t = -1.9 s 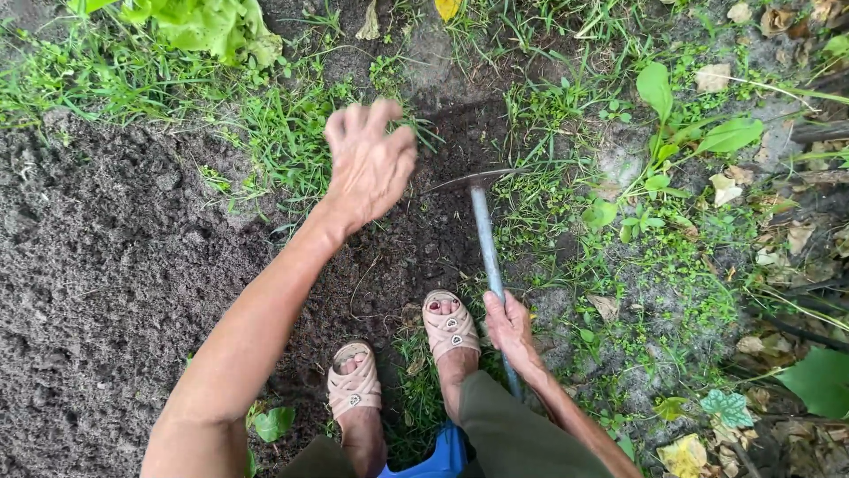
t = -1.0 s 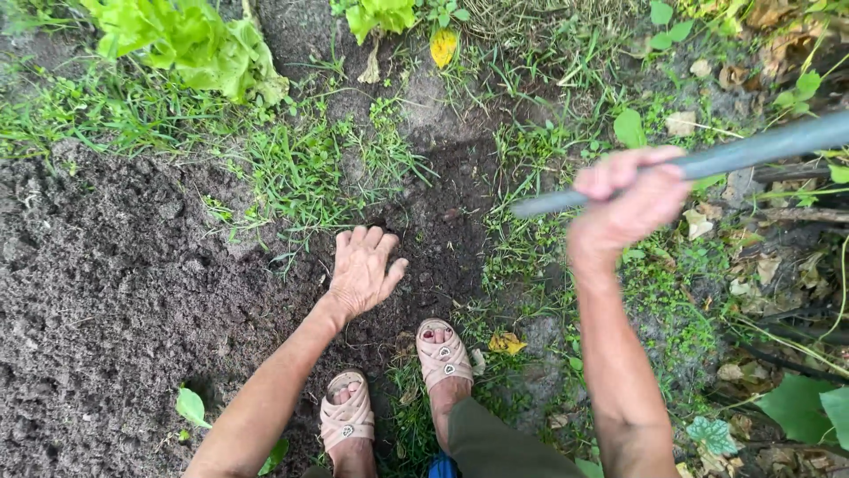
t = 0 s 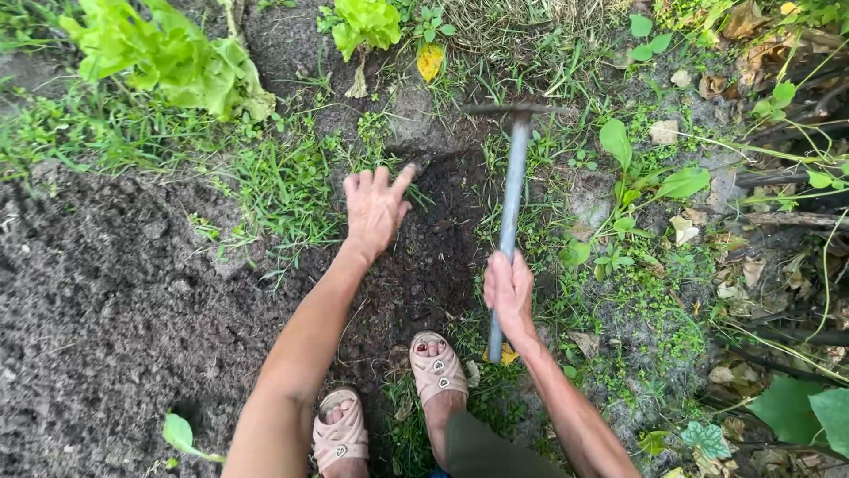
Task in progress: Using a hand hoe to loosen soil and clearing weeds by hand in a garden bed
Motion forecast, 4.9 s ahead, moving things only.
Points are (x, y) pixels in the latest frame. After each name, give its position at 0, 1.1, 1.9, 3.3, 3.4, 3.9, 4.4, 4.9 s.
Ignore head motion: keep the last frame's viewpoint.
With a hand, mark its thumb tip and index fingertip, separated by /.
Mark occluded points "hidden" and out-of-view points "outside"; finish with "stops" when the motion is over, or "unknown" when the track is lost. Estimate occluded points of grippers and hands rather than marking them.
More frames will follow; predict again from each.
hand hoe with gray metal handle: (512, 199) (488, 219) (473, 192) (438, 313) (485, 302) outside (664, 340) (420, 303)
left hand: (403, 208)/(407, 172) (479, 44)/outside (292, 351)/(299, 338) outside/(356, 477) outside outside/(369, 466) (379, 431)/(383, 412) (289, 253)/(303, 245)
right hand: (502, 253)/(489, 265) (488, 263)/(483, 267) (464, 233)/(463, 245) (458, 365)/(455, 366) (481, 362)/(477, 361) outside (668, 401)/(661, 390) (420, 339)/(422, 342)

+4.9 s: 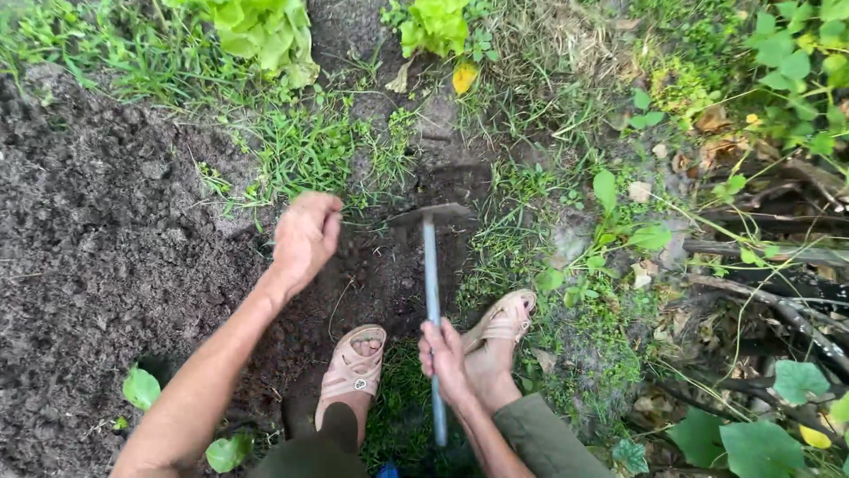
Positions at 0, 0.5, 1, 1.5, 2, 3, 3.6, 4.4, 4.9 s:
hand hoe with gray metal handle: (432, 292) (484, 277) (442, 292) (464, 298) (491, 250) (565, 204) (428, 271) (476, 259) (444, 265)
left hand: (329, 220)/(345, 216) (376, 225)/(368, 208) (324, 165)/(327, 174) (525, 135)/(521, 128) (373, 213)/(390, 184) (358, 197)/(340, 201) (366, 203)/(380, 185) (370, 170)/(373, 175) (451, 149)/(481, 107)
right hand: (427, 325)/(428, 328) (470, 312)/(467, 310) (432, 329)/(436, 337) (451, 330)/(451, 336) (487, 280)/(481, 276) (536, 241)/(518, 247) (424, 296)/(419, 308) (462, 291)/(455, 299) (439, 290)/(435, 300)

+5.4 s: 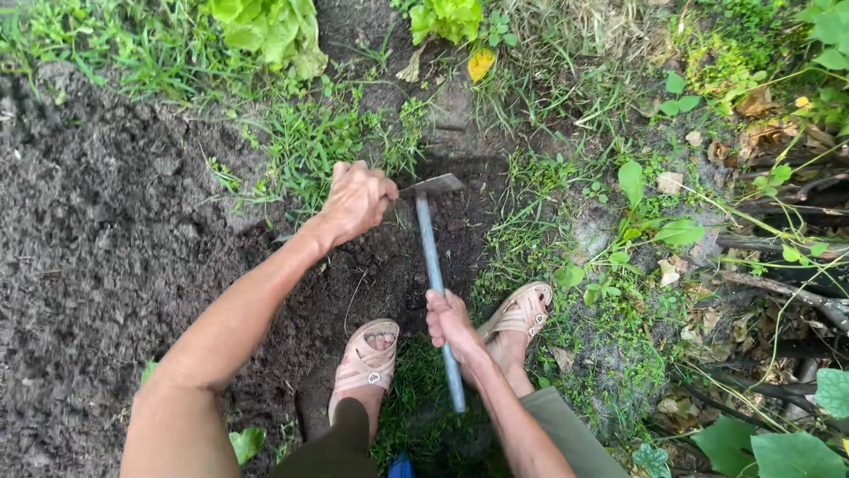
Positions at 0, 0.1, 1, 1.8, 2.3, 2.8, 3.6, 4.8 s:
hand hoe with gray metal handle: (434, 268) (432, 269) (447, 271) (455, 301) (470, 295) (473, 280) (437, 201) (442, 211)
left hand: (379, 207)/(391, 208) (377, 218)/(386, 213) (404, 208)/(397, 208) (386, 202)/(409, 206) (401, 169)/(407, 175) (385, 201)/(390, 155) (359, 148)/(365, 143) (373, 164)/(377, 155)
right hand: (429, 294)/(427, 307) (428, 293)/(427, 306) (439, 305)/(436, 315) (447, 331)/(447, 341) (459, 325)/(460, 337) (462, 310)/(458, 319) (428, 228)/(424, 241) (431, 239)/(428, 251)

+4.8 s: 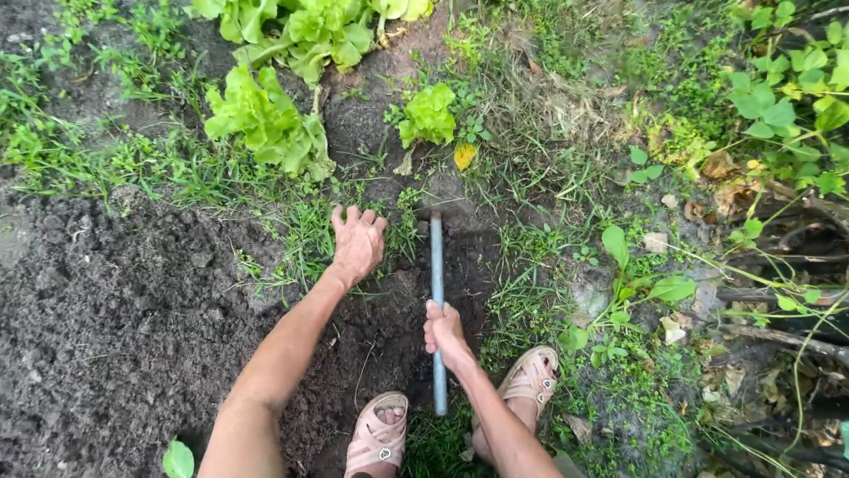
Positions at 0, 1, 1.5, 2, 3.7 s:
hand hoe with gray metal handle: (438, 279) (433, 300) (466, 282) (485, 312) (461, 307)
left hand: (375, 243)/(378, 235) (400, 268)/(394, 239) (405, 247)/(405, 247) (390, 258)/(388, 246) (351, 234)/(340, 246)
right hand: (430, 306)/(428, 317) (430, 321)/(428, 334) (457, 306)/(452, 320) (475, 337)/(472, 350) (451, 338)/(445, 349)

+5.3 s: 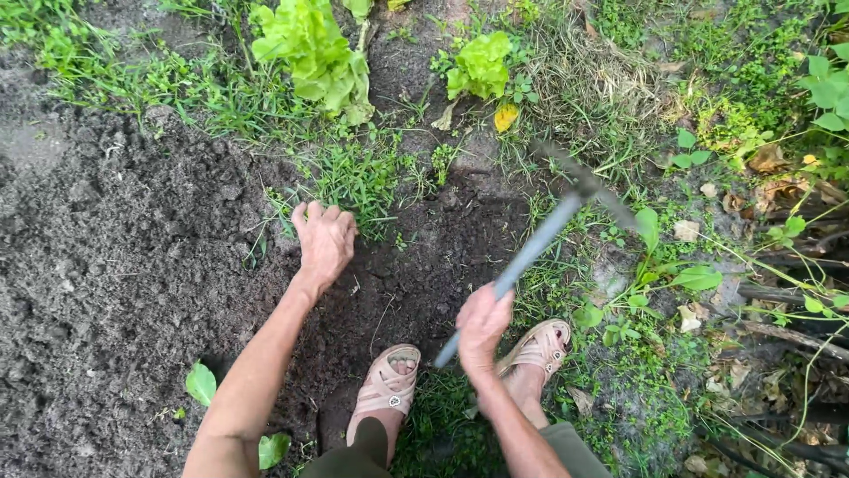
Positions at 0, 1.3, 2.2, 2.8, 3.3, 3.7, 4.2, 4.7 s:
hand hoe with gray metal handle: (528, 252) (476, 287) (489, 302) (485, 296) (519, 266) (436, 295) (489, 263) (445, 303)
left hand: (351, 233)/(347, 231) (395, 197)/(394, 204) (394, 197)/(388, 203) (408, 176)/(411, 187) (427, 176)/(426, 193) (385, 209)/(386, 223) (373, 226)/(373, 230) (373, 209)/(366, 229)
right hand: (482, 289)/(476, 294) (467, 321)/(463, 332) (475, 335)/(475, 345) (472, 330)/(471, 341) (498, 307)/(488, 310) (428, 324)/(429, 336) (463, 295)/(458, 308) (441, 330)/(442, 343)

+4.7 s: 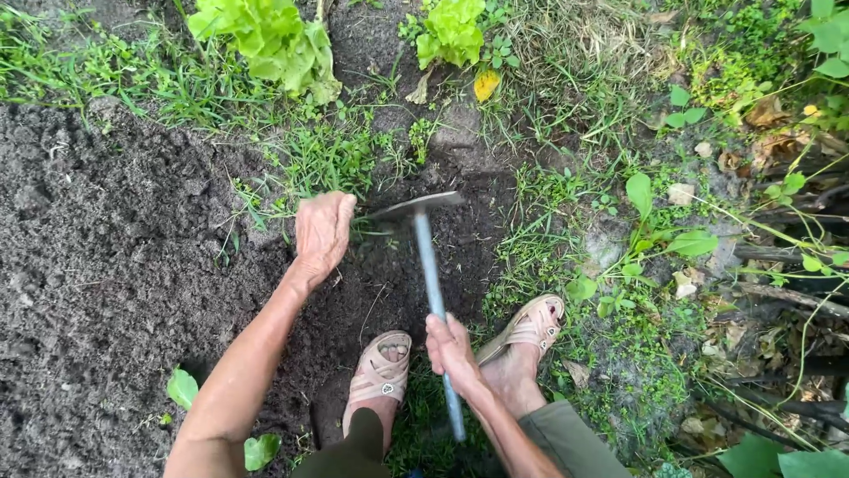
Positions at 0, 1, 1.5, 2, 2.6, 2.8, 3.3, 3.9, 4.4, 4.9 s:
hand hoe with gray metal handle: (434, 289) (441, 316) (457, 358) (489, 330) (470, 319) (473, 304) (454, 298) (454, 273) (430, 334) (494, 255)
left hand: (347, 198)/(343, 219) (342, 218)/(362, 212) (391, 249)/(390, 248) (386, 239)/(384, 241) (392, 227)/(396, 225) (388, 228)/(391, 227) (385, 228)/(386, 227) (384, 227)/(386, 227) (368, 227)/(373, 223) (347, 222)/(352, 221)
right hand: (431, 317)/(433, 330) (437, 347)/(438, 361) (464, 397)/(468, 410) (480, 366)/(479, 381) (459, 349)/(457, 360) (464, 327)/(459, 338) (451, 325)/(447, 336) (453, 288)/(447, 301) (434, 357)/(431, 374) (480, 268)/(469, 286)

